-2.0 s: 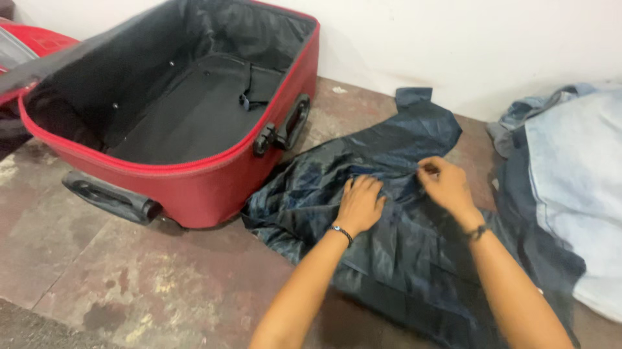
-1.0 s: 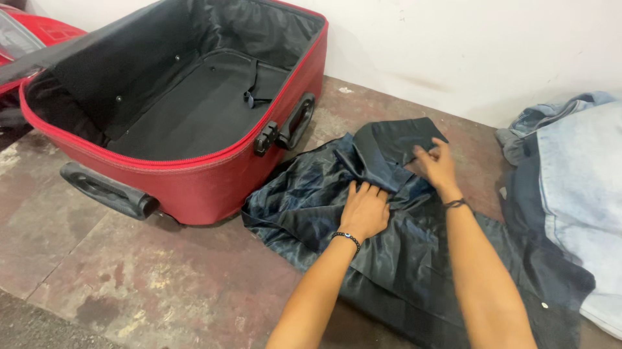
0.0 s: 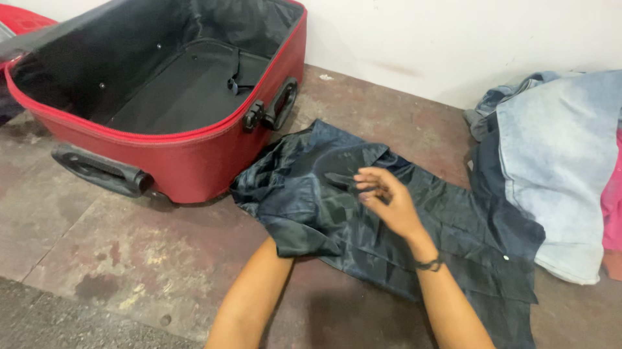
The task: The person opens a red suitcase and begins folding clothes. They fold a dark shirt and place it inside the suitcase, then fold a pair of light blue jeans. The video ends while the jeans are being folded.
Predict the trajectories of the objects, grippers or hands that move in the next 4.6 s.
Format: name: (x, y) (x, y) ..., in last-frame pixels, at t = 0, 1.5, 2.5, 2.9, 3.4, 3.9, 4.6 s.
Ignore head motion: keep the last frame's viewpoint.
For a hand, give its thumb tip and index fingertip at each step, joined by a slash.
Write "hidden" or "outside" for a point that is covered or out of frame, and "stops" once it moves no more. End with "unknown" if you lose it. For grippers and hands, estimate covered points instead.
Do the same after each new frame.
dark navy button-up shirt: (384, 223) (387, 237) (402, 231) (392, 238) (367, 226) (363, 225) (368, 226)
left hand: (326, 166)/(345, 166) (286, 180)/(282, 174) (327, 158)/(293, 145) (356, 183)/(338, 164) (453, 239)/(451, 220) (440, 216)/(425, 194) (453, 227)/(446, 225)
right hand: (361, 198)/(361, 170) (341, 237)/(338, 220) (347, 213)/(364, 187) (359, 217)/(370, 192) (467, 234)/(473, 222) (494, 232)/(547, 223) (537, 253)/(544, 251)

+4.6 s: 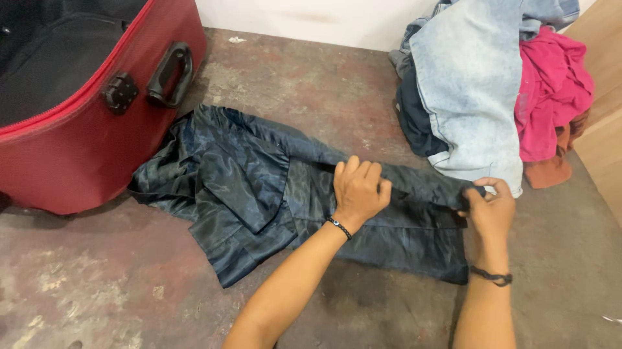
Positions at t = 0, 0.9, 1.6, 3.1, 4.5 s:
dark navy button-up shirt: (306, 194) (305, 198) (299, 202) (319, 202) (304, 209)
left hand: (383, 179)/(376, 178) (408, 218)/(411, 200) (404, 210)/(402, 205) (231, 158)/(232, 154) (228, 162)/(235, 173)
right hand: (468, 188)/(474, 185) (417, 192)/(428, 169) (445, 218)/(450, 213) (255, 198)/(256, 178) (250, 262)/(247, 248)

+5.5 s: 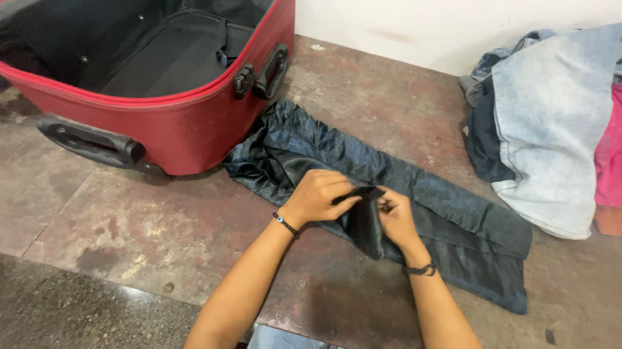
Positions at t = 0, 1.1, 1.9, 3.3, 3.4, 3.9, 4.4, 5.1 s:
dark navy button-up shirt: (374, 199) (378, 196) (368, 191) (350, 185) (345, 184) (343, 184) (340, 183) (353, 191)
left hand: (358, 198)/(350, 189) (361, 179)/(362, 156) (424, 253)/(428, 226) (413, 206)/(418, 202) (410, 195)/(414, 204) (417, 206)/(411, 192) (415, 209)/(402, 176) (414, 217)/(416, 206)
right hand: (369, 206)/(369, 195) (465, 220)/(485, 194) (464, 217)/(484, 200) (476, 236)/(469, 204) (450, 236)/(443, 207) (425, 228)/(420, 217) (442, 217)/(450, 213) (461, 225)/(466, 210)

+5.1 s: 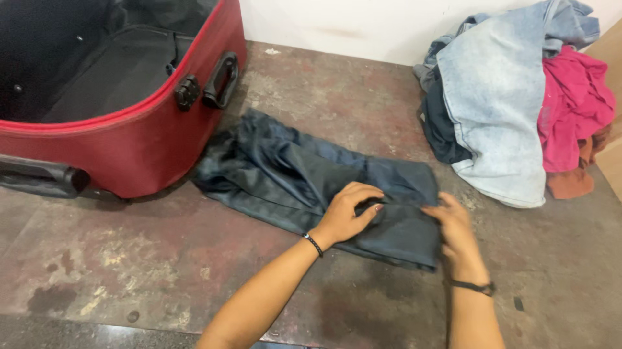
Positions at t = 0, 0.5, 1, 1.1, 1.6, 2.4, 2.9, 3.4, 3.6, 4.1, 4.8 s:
dark navy button-up shirt: (321, 189) (339, 191) (328, 182) (323, 185) (324, 179) (317, 181) (303, 165) (342, 169) (340, 175) (346, 177) (345, 182)
left hand: (378, 208)/(380, 197) (388, 208)/(391, 194) (317, 172)/(316, 156) (307, 174)/(301, 155) (293, 165)/(286, 139) (329, 184)/(320, 175) (288, 151)/(323, 152) (296, 165)/(331, 171) (315, 178)/(325, 183) (310, 189)/(308, 182) (309, 188)/(311, 181)
right hand: (428, 210)/(431, 195) (430, 209)/(412, 190) (412, 199)/(405, 186) (379, 204)/(377, 186) (317, 205)/(315, 177) (368, 185)/(386, 182) (342, 184)/(342, 177) (353, 211)/(331, 192) (352, 208)/(347, 190) (381, 188)/(401, 168) (390, 198)/(385, 177)

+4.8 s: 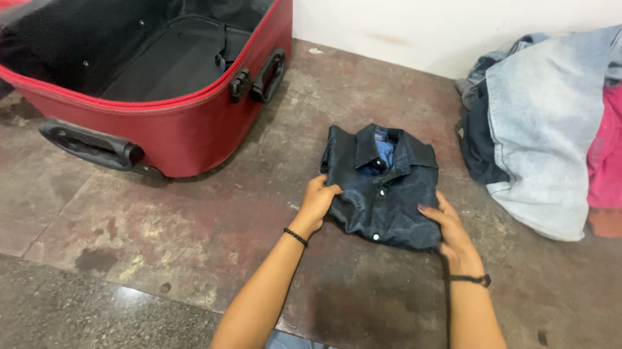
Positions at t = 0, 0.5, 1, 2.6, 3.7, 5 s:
dark navy button-up shirt: (381, 187) (371, 160) (260, 30) outside (200, 60) (200, 60)
open red suitcase: (154, 70) (154, 70) (154, 70) (154, 70) (165, 59) (176, 79)
left hand: (341, 189)/(344, 182) (313, 146)/(318, 139) (137, 17)/(149, 3) (194, 3)/(211, 17) (251, 104)/(233, 77) (414, 224)/(407, 185)
right hand: (424, 209)/(420, 187) (429, 156)/(413, 129) outside outside (268, 95)/(280, 48) (525, 173)/(538, 169)

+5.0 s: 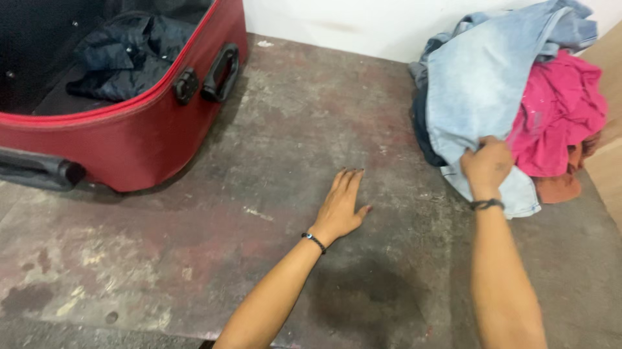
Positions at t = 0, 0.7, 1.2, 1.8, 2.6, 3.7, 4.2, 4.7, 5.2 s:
light blue jeans: (481, 97) (448, 122) (443, 120) (412, 141) (389, 165) (338, 193) (345, 189) (338, 180) (355, 196)
black garment with yellow print: (424, 126) (424, 126) (424, 126) (424, 126) (424, 126) (462, 133) (449, 136) (440, 131) (436, 134)
bright pink garment: (556, 111) (556, 111) (556, 111) (556, 111) (556, 111) (504, 139) (493, 135) stops
left hand: (371, 209)/(362, 171) (352, 191)/(351, 166) (359, 184)/(357, 173) (346, 187)/(339, 159) (341, 167)/(353, 174) (311, 183)/(311, 175) (327, 172)/(332, 160) (328, 172)/(335, 159) (355, 173)/(347, 172)
right hand: (468, 150)/(478, 145) (365, 205)/(365, 206) (408, 188)/(428, 173) (332, 277)/(317, 270) (384, 225)/(373, 206) (434, 152)/(444, 136) (387, 152)/(396, 135) (369, 142)/(373, 112) (379, 220)/(384, 185)

